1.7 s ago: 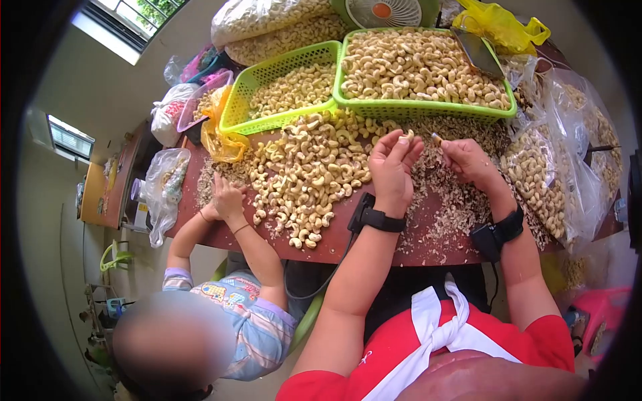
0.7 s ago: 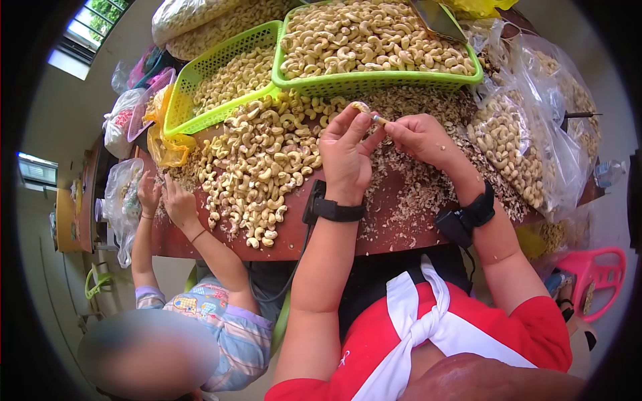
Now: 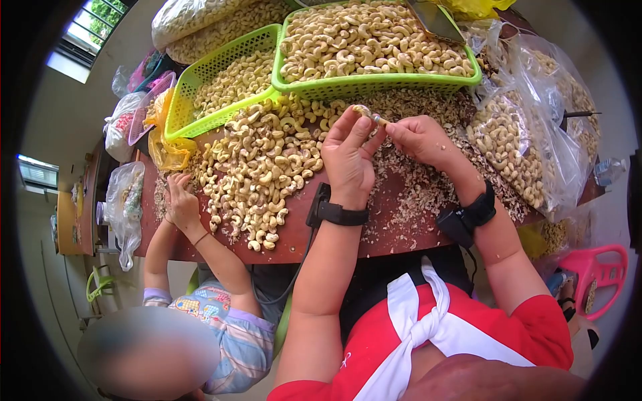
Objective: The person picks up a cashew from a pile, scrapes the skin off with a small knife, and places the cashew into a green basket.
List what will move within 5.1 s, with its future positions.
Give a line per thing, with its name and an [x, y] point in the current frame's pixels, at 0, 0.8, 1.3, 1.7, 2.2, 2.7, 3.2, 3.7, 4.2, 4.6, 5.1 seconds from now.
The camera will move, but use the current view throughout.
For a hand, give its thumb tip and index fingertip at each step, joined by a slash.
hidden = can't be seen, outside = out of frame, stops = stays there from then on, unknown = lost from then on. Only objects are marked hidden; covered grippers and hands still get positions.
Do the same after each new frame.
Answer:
left hand: [365, 121]/[356, 110] [367, 124]/[364, 114] [362, 120]/[360, 109] [362, 122]/[359, 110] [364, 121]/[359, 109] [368, 122]/[366, 111] [364, 122]/[364, 113] [363, 120]/[363, 111] [368, 123]/[365, 113] [369, 121]/[368, 114] [372, 126]/[362, 108]

